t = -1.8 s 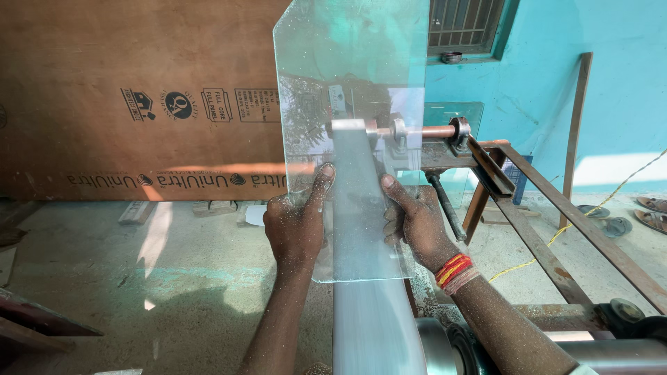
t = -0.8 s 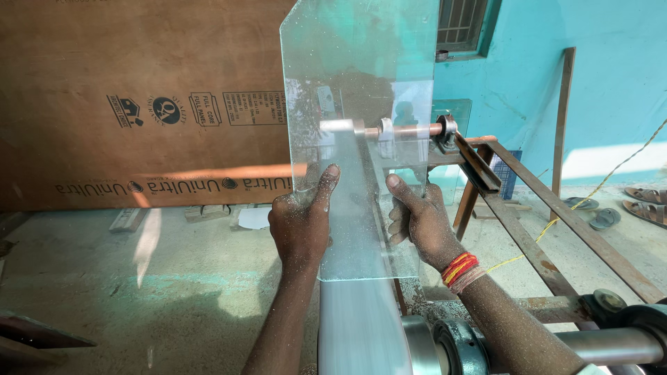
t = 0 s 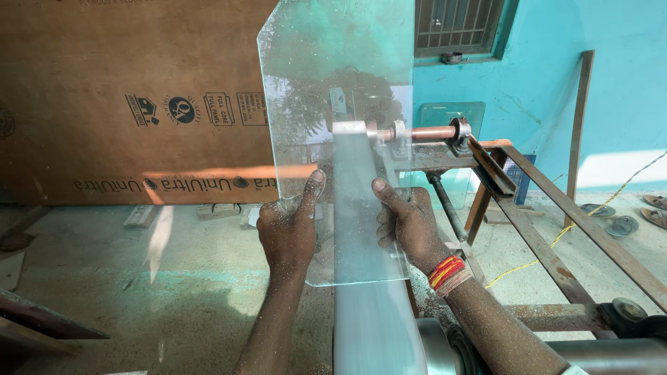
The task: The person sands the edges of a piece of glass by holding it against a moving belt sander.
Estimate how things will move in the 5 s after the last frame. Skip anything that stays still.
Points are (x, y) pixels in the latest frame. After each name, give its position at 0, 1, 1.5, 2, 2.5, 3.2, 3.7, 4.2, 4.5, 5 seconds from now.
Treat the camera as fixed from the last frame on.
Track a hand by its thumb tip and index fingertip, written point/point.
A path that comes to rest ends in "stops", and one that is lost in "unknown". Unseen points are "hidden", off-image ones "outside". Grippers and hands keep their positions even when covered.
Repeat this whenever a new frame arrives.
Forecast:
clear glass pane with clipped corners: (344, 144) (353, 139) (380, 137) (382, 136) (348, 138) (343, 145) (361, 142) (380, 137) (378, 136) (347, 138)
left hand: (321, 179)/(302, 203) (329, 179)/(311, 206) (352, 179)/(338, 218) (351, 180)/(338, 222) (321, 188)/(313, 223) (317, 179)/(308, 211) (336, 174)/(311, 203) (352, 173)/(340, 215) (350, 175)/(337, 217) (322, 182)/(313, 221)
right hand: (376, 183)/(385, 211) (388, 188)/(400, 201) (413, 187)/(423, 204) (416, 192)/(427, 204) (387, 195)/(401, 207) (373, 183)/(379, 214) (394, 182)/(396, 218) (412, 182)/(424, 197) (414, 184)/(428, 198) (386, 188)/(394, 206)

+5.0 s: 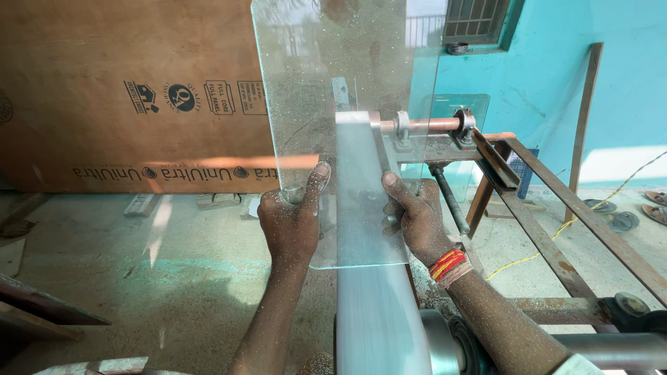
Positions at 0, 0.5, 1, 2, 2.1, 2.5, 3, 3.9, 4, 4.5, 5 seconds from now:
clear glass pane with clipped corners: (351, 127) (335, 175) (346, 202) (357, 219) (359, 216) (360, 126) (346, 116) (343, 124) stops
left hand: (325, 171)/(315, 210) (303, 181)/(306, 210) (311, 193)/(317, 215) (326, 209)/(324, 222) (326, 200)/(328, 229) (323, 187)/(315, 197) (310, 178)/(302, 203) (309, 177)/(306, 200) (310, 177)/(306, 203) (311, 175)/(308, 195) (311, 172)/(302, 185)
right hand: (389, 179)/(396, 197) (367, 176)/(380, 204) (376, 189)/(382, 210) (381, 200)/(384, 217) (383, 199)/(392, 219) (377, 186)/(382, 202) (368, 190)/(379, 197) (368, 188)/(371, 201) (369, 186)/(376, 203) (369, 185)/(373, 197) (368, 183)/(372, 204)

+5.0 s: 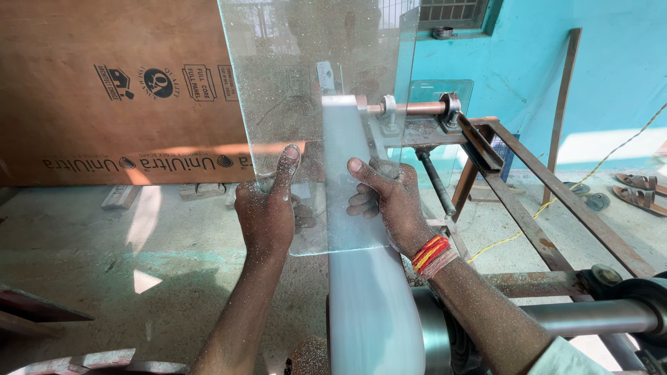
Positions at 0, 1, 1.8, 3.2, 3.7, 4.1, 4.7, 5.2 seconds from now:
clear glass pane with clipped corners: (327, 110) (332, 111) (330, 112) (360, 107) (373, 102) (356, 127) (358, 172) (356, 139)
left hand: (294, 155)/(286, 170) (299, 156)/(295, 180) (297, 156)/(297, 182) (324, 154)/(319, 193) (340, 143)/(332, 180) (321, 136)/(329, 165) (326, 168)/(336, 175) (328, 158)/(330, 184)
right hand: (353, 165)/(358, 188) (357, 167)/(364, 192) (355, 166)/(361, 191) (383, 164)/(385, 194) (394, 157)/(402, 188) (388, 135)/(387, 153) (382, 160)/(384, 177) (397, 146)/(403, 179)

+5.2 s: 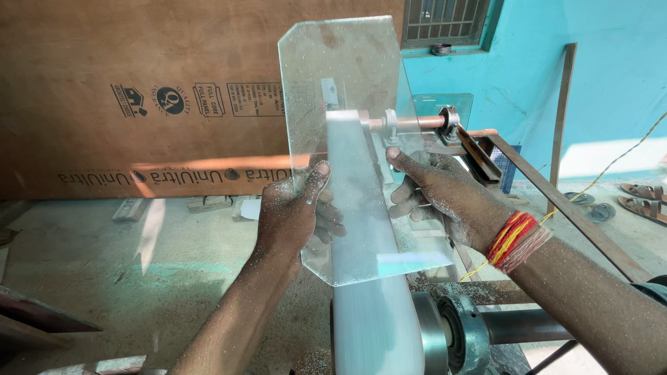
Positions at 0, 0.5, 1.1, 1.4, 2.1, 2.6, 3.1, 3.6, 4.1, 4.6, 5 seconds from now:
clear glass pane with clipped corners: (354, 152) (349, 144) (341, 149) (330, 142) (323, 143) (336, 141) (351, 139) (353, 140) (353, 134) (321, 138) (314, 143)
left hand: (327, 170)/(330, 195) (324, 159)/(321, 176) (312, 146)/(303, 165) (294, 151)/(289, 171) (286, 155)/(283, 175) (302, 156)/(294, 178) (316, 158)/(309, 173) (317, 158)/(311, 173) (316, 162)/(311, 174) (284, 164)/(284, 182) (275, 164)/(278, 186)
right hand: (393, 158)/(399, 189) (379, 144)/(386, 151) (369, 148)/(375, 169) (363, 144)/(362, 160) (363, 149)/(357, 162) (379, 150)/(375, 170) (394, 152)/(392, 175) (397, 150)/(393, 172) (398, 149)/(395, 172) (369, 149)/(361, 163) (358, 144)/(357, 168)

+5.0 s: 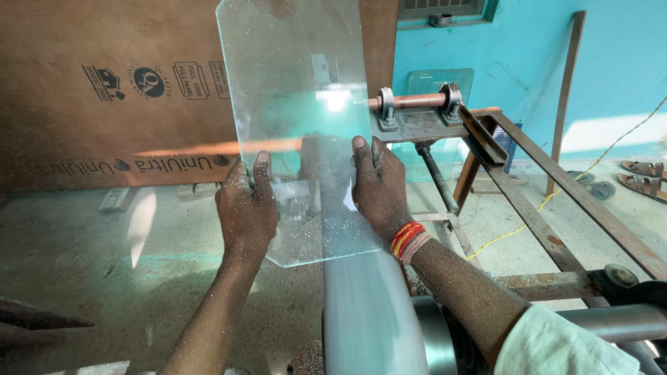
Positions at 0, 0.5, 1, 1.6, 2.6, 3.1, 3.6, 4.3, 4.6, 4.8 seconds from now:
clear glass pane with clipped corners: (304, 131) (316, 155) (344, 160) (358, 165) (315, 122) (349, 116) (340, 117) (314, 140) (354, 157) (364, 161)
left hand: (261, 156)/(267, 178) (276, 164)/(278, 186) (307, 164)/(301, 186) (319, 168)/(312, 186) (271, 154)/(270, 170) (306, 157)/(302, 160) (294, 160)/(292, 173) (274, 154)/(272, 170) (315, 165)/(311, 177) (327, 168)/(323, 186)
right hand: (354, 132)/(353, 157) (361, 149)/(360, 179) (389, 154)/(387, 184) (399, 157)/(397, 188) (372, 141)/(366, 169) (408, 136)/(400, 165) (403, 137)/(392, 163) (367, 146)/(365, 177) (402, 156)/(397, 187) (410, 157)/(407, 190)

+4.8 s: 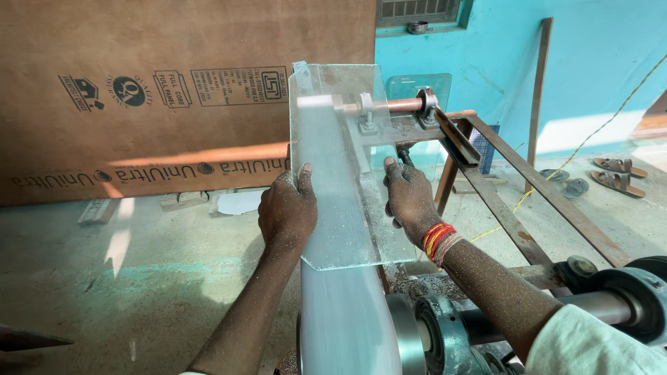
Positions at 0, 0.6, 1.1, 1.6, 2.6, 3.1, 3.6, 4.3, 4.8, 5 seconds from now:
clear glass pane with clipped corners: (344, 164) (303, 153) (312, 126) (353, 124) (271, 153) (267, 154) (270, 150) (280, 160) (274, 154) (264, 145)
left hand: (307, 171)/(304, 189) (260, 169)/(254, 180) (270, 162)/(264, 170) (308, 147)/(310, 157) (271, 163)/(281, 189) (264, 169)/(272, 195) (266, 167)/(272, 187) (275, 169)/(281, 195) (268, 168)/(281, 194) (264, 166)/(277, 185)
right hand: (388, 159)/(387, 190) (350, 154)/(349, 185) (369, 138)/(356, 156) (408, 131)/(405, 167) (331, 130)/(359, 167) (324, 132)/(349, 160) (330, 132)/(354, 167) (336, 138)/(359, 173) (332, 134)/(358, 165) (330, 129)/(357, 163)

